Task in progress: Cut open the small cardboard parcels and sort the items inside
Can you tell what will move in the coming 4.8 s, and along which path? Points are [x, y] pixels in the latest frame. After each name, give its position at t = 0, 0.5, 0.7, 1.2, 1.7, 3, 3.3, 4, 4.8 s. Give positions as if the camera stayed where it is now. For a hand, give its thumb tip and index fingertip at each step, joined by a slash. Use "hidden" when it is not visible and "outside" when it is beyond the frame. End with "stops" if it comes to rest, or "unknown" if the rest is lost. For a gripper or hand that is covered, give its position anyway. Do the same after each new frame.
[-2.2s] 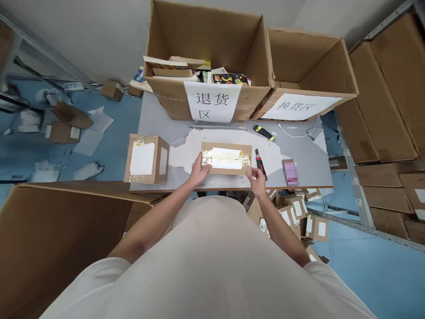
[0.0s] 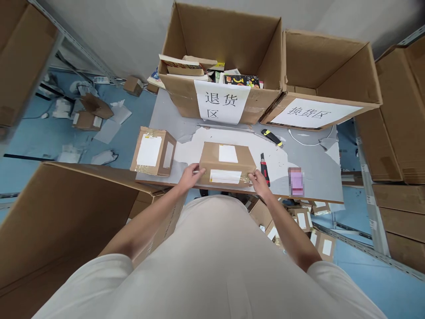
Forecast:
small taped cardboard parcel: [226, 165] [226, 163] [226, 163] [225, 162] [225, 167] [228, 159] [228, 156] stops
red and black utility knife: [264, 170] [264, 170] [264, 170] [264, 170] [264, 170] [264, 170] [264, 170] hidden [223, 151]
left hand: [204, 169]/[204, 168] [204, 154]/[202, 164] [200, 160]/[203, 163] [208, 176]/[206, 170] [206, 159]/[203, 169] [208, 153]/[202, 163] [208, 150]/[203, 161] [219, 173]/[222, 164] [218, 170]/[222, 164]
right hand: [248, 173]/[247, 174] [249, 160]/[246, 166] [253, 167]/[248, 166] [242, 179]/[244, 171] [245, 163]/[246, 172] [250, 155]/[249, 165] [249, 153]/[247, 162] unknown

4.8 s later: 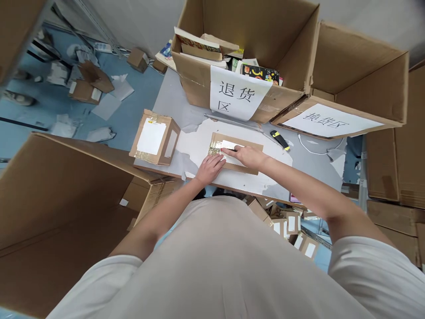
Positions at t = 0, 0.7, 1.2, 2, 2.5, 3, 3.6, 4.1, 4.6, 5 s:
red and black utility knife: [232, 151] [280, 167] [274, 174] [271, 179] [279, 185] [262, 175] [267, 153] [252, 186] [270, 151] [269, 173]
left hand: [222, 168]/[226, 162] [223, 168]/[227, 162] [228, 171]/[226, 140] [228, 172]/[227, 141] [229, 172]/[228, 141] [216, 135]/[216, 136] [218, 165]/[214, 162] [232, 127]/[234, 126] [211, 159]/[206, 156] [231, 169]/[229, 143]
right hand: [239, 155]/[222, 149] [292, 175]/[275, 164] [271, 177]/[272, 165] [272, 188]/[270, 173] [276, 194]/[279, 179] [264, 171]/[263, 171] [264, 155]/[263, 151] [249, 182]/[248, 177] [266, 150]/[265, 147] [267, 177]/[271, 164]

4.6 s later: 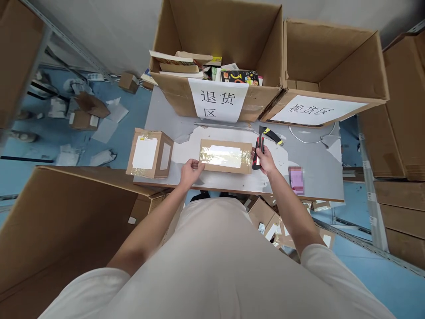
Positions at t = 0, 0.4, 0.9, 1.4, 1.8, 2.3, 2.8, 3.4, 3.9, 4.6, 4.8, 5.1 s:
red and black utility knife: [258, 149] [262, 170] [261, 168] [261, 172] [261, 180] [274, 180] [255, 171] [256, 171] [263, 170] [264, 157] [236, 157] [224, 160]
left hand: [204, 165]/[199, 163] [225, 172]/[220, 147] [226, 173]/[219, 147] [226, 173]/[219, 147] [226, 173]/[219, 146] [224, 174]/[216, 146] [205, 168]/[204, 163] [204, 165]/[203, 162] [204, 173]/[202, 163] [215, 166]/[204, 152] [216, 170]/[217, 167] [217, 173]/[219, 169]
right hand: [256, 148]/[255, 145] [261, 174]/[264, 161] [262, 175]/[260, 162] [263, 178]/[259, 165] [260, 187]/[258, 173] [264, 189]/[270, 179] [247, 171]/[252, 169] [255, 173]/[256, 169] [262, 173]/[260, 167] [260, 161]/[261, 151] [245, 164]/[239, 152] [232, 163]/[217, 159]

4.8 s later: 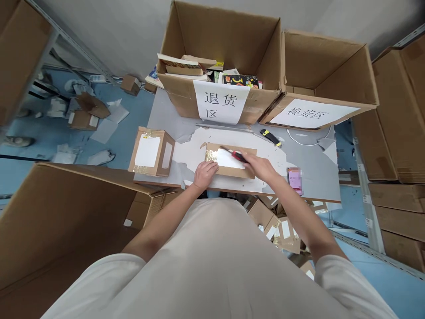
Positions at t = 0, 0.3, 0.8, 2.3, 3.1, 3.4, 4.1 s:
small taped cardboard parcel: [230, 161] [230, 160] [230, 161] [231, 154] stops
red and black utility knife: [237, 156] [224, 159] [229, 161] [269, 162] [270, 174] [273, 177] [253, 142]
left hand: [217, 169]/[217, 166] [217, 172]/[220, 168] [218, 172]/[219, 167] [229, 171]/[223, 143] [228, 172]/[224, 144] [229, 173]/[224, 145] [209, 166]/[207, 165]
right hand: [245, 163]/[240, 151] [233, 162]/[218, 157] [242, 161]/[227, 159] [269, 168]/[265, 157] [273, 182]/[266, 171] [277, 186]/[272, 173] [251, 143]/[254, 140]

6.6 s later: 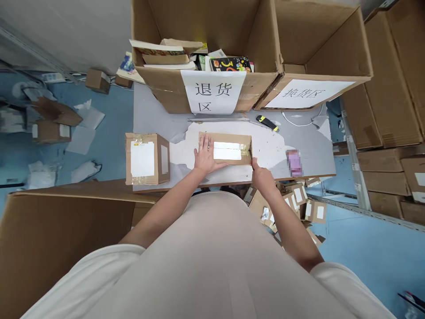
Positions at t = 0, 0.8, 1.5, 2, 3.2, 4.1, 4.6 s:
red and black utility knife: [253, 161] [260, 161] [265, 174] stops
crumpled white packing paper: hidden hidden hidden [229, 143] [229, 143] [225, 144] [233, 135]
left hand: [228, 164]/[213, 139] [224, 174]/[222, 159] [223, 180]/[220, 159] [219, 172]/[216, 151] [226, 163]/[218, 148] [217, 167]/[200, 142] [217, 165]/[200, 141]
right hand: [257, 172]/[255, 157] [257, 167]/[260, 158] [232, 137]/[226, 134] [240, 132]/[233, 127] [243, 161]/[242, 162] [235, 151]/[231, 147] [239, 143]/[237, 137]

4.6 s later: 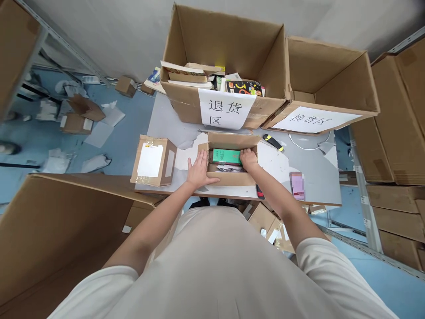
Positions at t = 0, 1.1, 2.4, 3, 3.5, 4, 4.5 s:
small taped cardboard parcel: [231, 159] [230, 162] [238, 150] stops
green product box: [227, 157] [221, 162] [239, 187] [241, 186] [252, 194] stops
cream-colored bottle: hidden hidden [237, 182] [248, 182] [254, 155] [261, 156] [261, 153]
left hand: [218, 178]/[206, 152] [223, 181]/[211, 153] [238, 191]/[235, 170] [238, 190]/[235, 169] [246, 186]/[232, 161] [238, 181]/[239, 167] [232, 178]/[240, 172]
right hand: [243, 158]/[242, 153] [228, 162]/[221, 149] [245, 187]/[236, 184] [260, 184]/[252, 176] [281, 140]/[274, 119] [296, 130]/[274, 117] [309, 136]/[280, 116]

